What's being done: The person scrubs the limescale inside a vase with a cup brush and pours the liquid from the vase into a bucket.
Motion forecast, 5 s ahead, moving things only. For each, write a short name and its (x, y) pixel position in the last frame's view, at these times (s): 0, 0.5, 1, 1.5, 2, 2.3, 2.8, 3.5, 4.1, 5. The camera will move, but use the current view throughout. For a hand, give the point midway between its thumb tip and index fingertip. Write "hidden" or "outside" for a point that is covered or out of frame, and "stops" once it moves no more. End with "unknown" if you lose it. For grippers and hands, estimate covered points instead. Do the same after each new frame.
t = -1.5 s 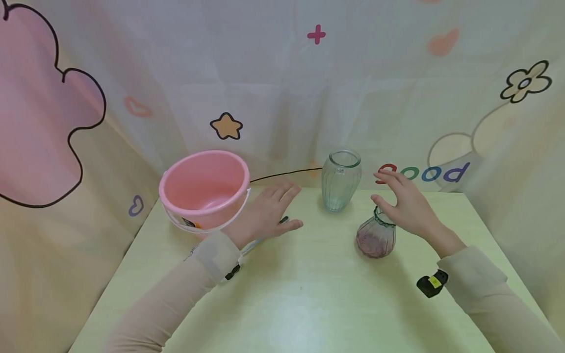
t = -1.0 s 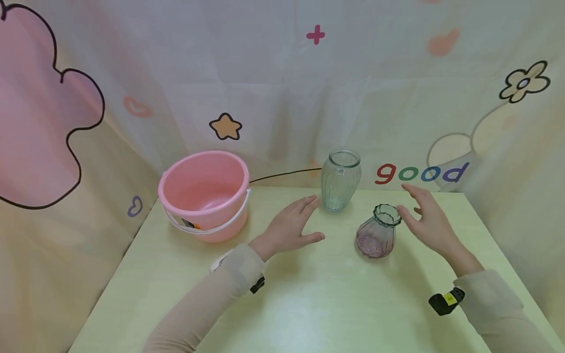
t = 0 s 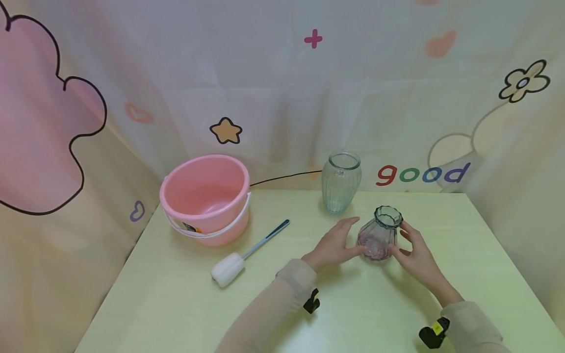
small purple glass vase: (379, 235) (379, 235) (379, 235) (375, 236) (355, 237) (342, 242) (319, 248) (313, 250) stops
left hand: (359, 228) (368, 229) (368, 229) (364, 230) (347, 232) (334, 236) (315, 242) (308, 245) (306, 246) (291, 226)
right hand: (389, 229) (384, 231) (382, 231) (379, 232) (360, 234) (347, 238) (328, 242) (320, 245) stops

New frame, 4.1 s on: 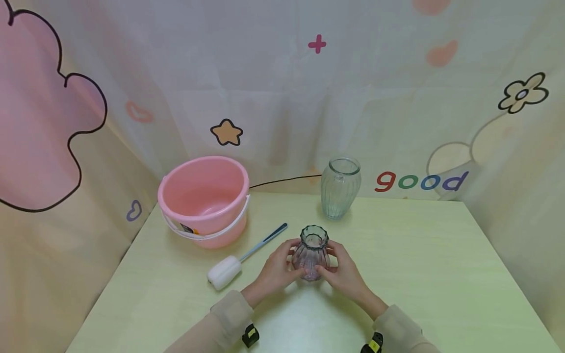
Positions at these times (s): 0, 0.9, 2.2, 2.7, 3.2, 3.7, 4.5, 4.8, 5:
cup brush with white sponge head and blue handle: (246, 256) (246, 256) (247, 253) (243, 248) (255, 231) (272, 228) (300, 188) (309, 194) (312, 197)
left hand: (304, 250) (289, 229) (285, 227) (284, 220) (297, 201) (301, 183) (308, 147) stops

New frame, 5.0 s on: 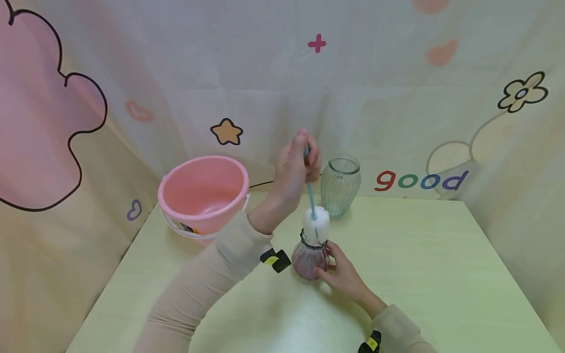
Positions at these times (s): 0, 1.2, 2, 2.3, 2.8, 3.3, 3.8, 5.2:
cup brush with white sponge head and blue handle: (312, 196) (303, 205) (305, 210) (305, 210) (309, 214) (314, 218) (315, 220) (303, 218)
left hand: (309, 150) (297, 163) (299, 165) (300, 166) (306, 169) (318, 173) (320, 174) (290, 174)

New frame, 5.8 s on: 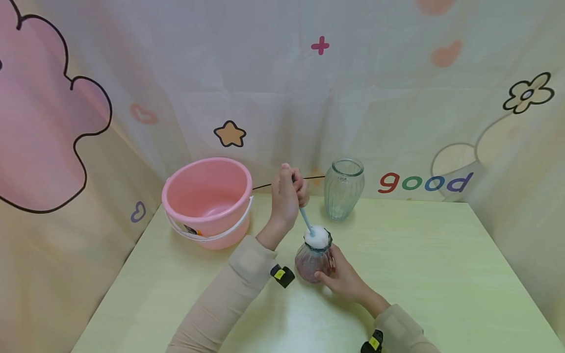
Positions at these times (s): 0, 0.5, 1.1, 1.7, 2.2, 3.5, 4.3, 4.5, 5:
cup brush with white sponge head and blue handle: (307, 222) (309, 222) (316, 227) (316, 230) (317, 233) (318, 229) (318, 230) (316, 232) (318, 238)
left hand: (294, 178) (301, 179) (317, 182) (321, 183) (325, 187) (324, 189) (321, 189) stops

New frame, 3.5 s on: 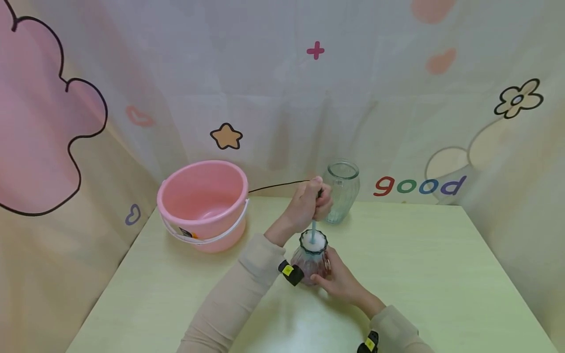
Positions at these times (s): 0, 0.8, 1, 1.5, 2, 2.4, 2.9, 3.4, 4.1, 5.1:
cup brush with white sponge head and blue handle: (313, 231) (313, 232) (311, 234) (313, 240) (313, 259) (313, 259) (315, 257) (312, 242) (313, 249) (312, 257)
left hand: (319, 192) (316, 191) (313, 191) (313, 194) (315, 215) (319, 215) (320, 211) (315, 199) (314, 205) (314, 211)

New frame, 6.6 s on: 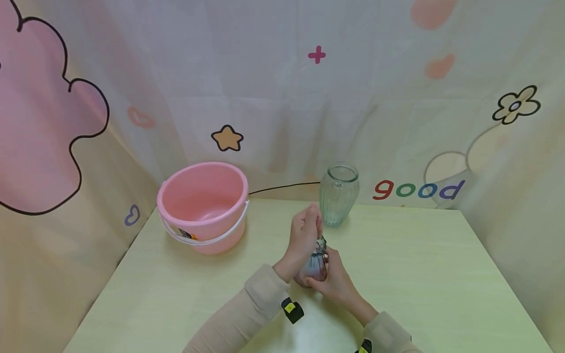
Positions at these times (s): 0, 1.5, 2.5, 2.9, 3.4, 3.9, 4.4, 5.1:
cup brush with white sponge head and blue handle: (313, 259) (312, 248) (312, 261) (310, 259) (311, 259) (311, 250) (309, 246) (312, 260)

